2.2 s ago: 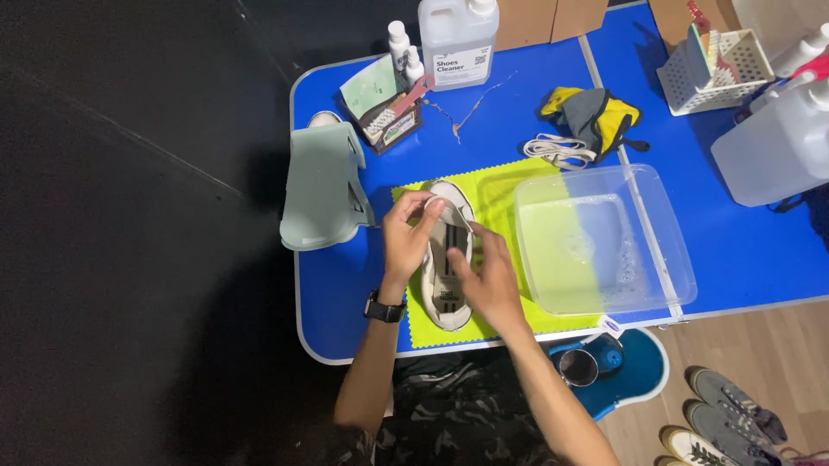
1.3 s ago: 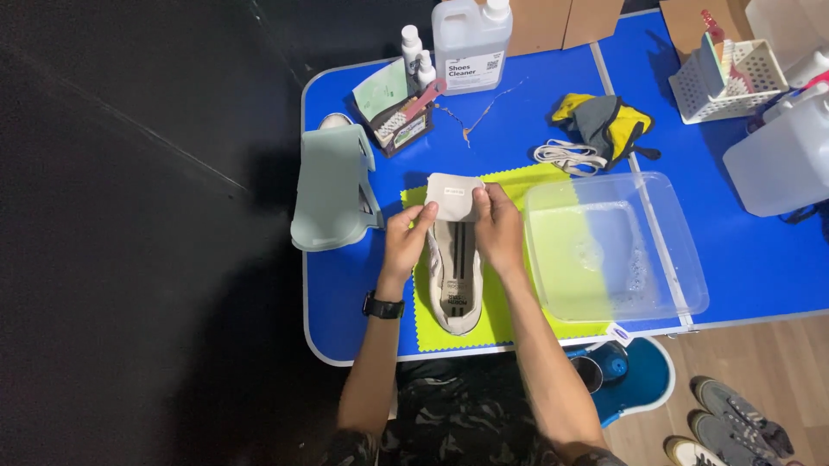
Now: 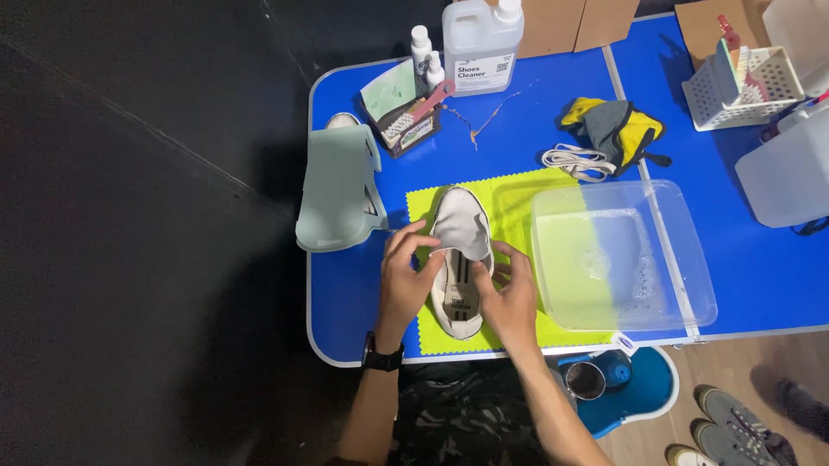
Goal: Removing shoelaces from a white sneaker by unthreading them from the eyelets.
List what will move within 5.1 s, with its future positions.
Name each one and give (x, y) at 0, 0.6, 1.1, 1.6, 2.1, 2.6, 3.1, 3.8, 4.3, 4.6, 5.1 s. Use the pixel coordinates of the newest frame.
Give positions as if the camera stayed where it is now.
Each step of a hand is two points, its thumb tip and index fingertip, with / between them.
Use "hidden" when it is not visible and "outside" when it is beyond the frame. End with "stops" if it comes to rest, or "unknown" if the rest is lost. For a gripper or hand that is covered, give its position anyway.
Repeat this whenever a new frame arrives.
left hand: (441, 253)/(440, 246) (469, 271)/(476, 253) (458, 278)/(468, 270) (469, 263)/(463, 262) (461, 258)/(455, 249) (470, 278)/(460, 284) (477, 315)/(481, 310) (472, 339)/(457, 307) (484, 335)/(456, 322) (483, 333)/(454, 326) (431, 276)/(429, 277)
right hand: (478, 265)/(495, 242) (476, 281)/(493, 265) (477, 285)/(477, 257) (469, 272)/(477, 272) (469, 262)/(475, 269) (476, 254)/(479, 263) (481, 268)/(491, 260) (492, 309)/(491, 294) (720, 366)/(693, 368) (747, 351)/(745, 358) (797, 347)/(767, 347)

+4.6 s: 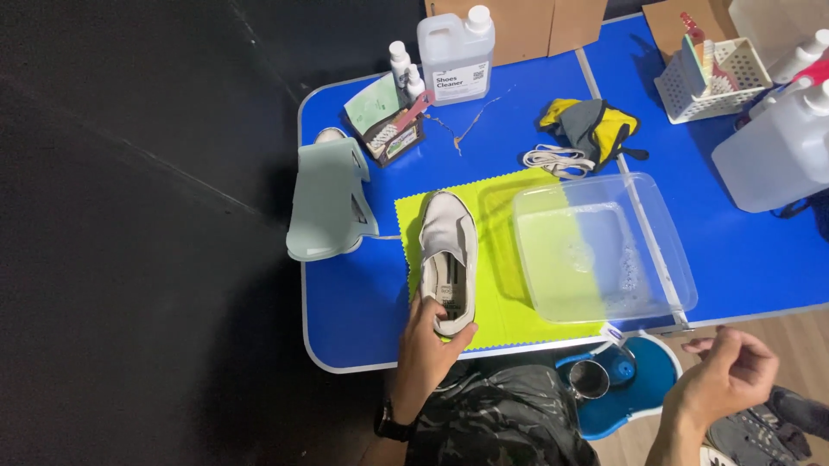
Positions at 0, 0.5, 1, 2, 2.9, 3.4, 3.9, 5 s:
white sneaker with tan sole: (448, 264) (448, 268) (448, 265) (447, 265) (448, 264) (446, 264) (437, 267) (418, 310)
left hand: (473, 328)/(444, 322) (417, 273)/(416, 275) (441, 270)/(445, 264) (449, 256)/(456, 258) (452, 265)/(452, 270) (478, 339)/(459, 317) (452, 322)/(450, 326) (359, 334)/(363, 301)
right hand: (732, 330)/(731, 337) (779, 323)/(750, 324) (737, 267)/(724, 278) (597, 250)/(592, 256) (591, 244)/(586, 250) (605, 247)/(597, 254) (598, 253)/(589, 260) (467, 300)/(440, 243)

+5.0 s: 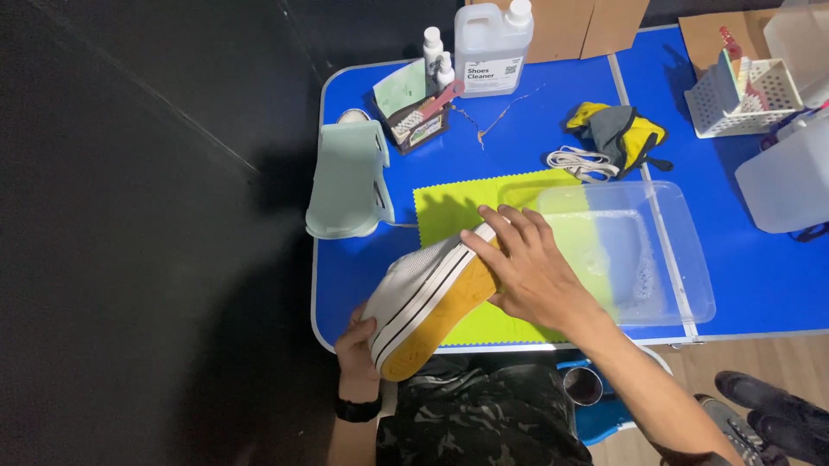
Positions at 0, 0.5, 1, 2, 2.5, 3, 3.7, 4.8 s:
white sneaker with tan sole: (434, 300) (395, 334) (368, 343) (356, 325) (354, 325) (352, 331) (365, 289) (403, 288)
left hand: (372, 319)/(378, 287) (323, 308)/(354, 288) (289, 340)/(309, 303) (291, 317)/(306, 284) (288, 308)/(307, 275) (279, 311)/(303, 276) (295, 300)/(318, 268) (412, 328)/(416, 299)
right hand: (483, 295)/(466, 234) (454, 357)/(447, 277) (415, 383)/(421, 293) (397, 369)/(412, 284) (400, 371)/(415, 283) (392, 379)/(411, 292) (400, 340)/(429, 254) (378, 296)/(425, 258)

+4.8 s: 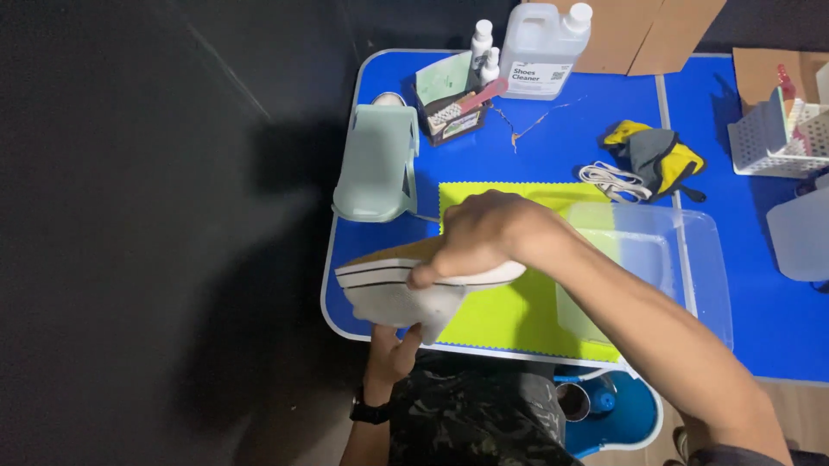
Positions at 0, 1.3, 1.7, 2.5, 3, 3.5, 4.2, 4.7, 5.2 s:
white sneaker with tan sole: (425, 278) (423, 291) (424, 309) (492, 292) (509, 274) (499, 276) stops
left hand: (425, 320)/(433, 291) (429, 344)/(419, 308) (414, 343)/(414, 334) (488, 294)/(462, 269) (537, 275)/(516, 269) (517, 291)/(507, 282) (492, 272)/(522, 256) (486, 256)/(489, 264) (512, 266)/(512, 266)
right hand: (407, 283)/(454, 252) (437, 304)/(497, 298) (475, 329)/(477, 304) (532, 302)/(464, 317) (538, 285)/(472, 292) (514, 373)/(491, 437) (518, 285)/(518, 276) (522, 267)/(522, 272) (526, 269)/(521, 266)

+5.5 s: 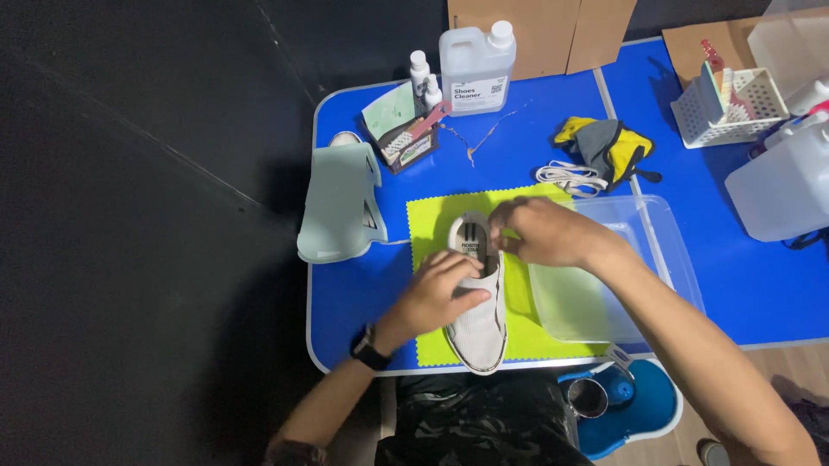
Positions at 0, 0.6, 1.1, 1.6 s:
left hand: (485, 292)/(480, 279) (479, 314)/(460, 268) (410, 333)/(411, 322) (413, 332)/(414, 322)
right hand: (489, 244)/(492, 243) (472, 169)/(461, 157) (444, 128)/(422, 108) (442, 127)/(431, 117)

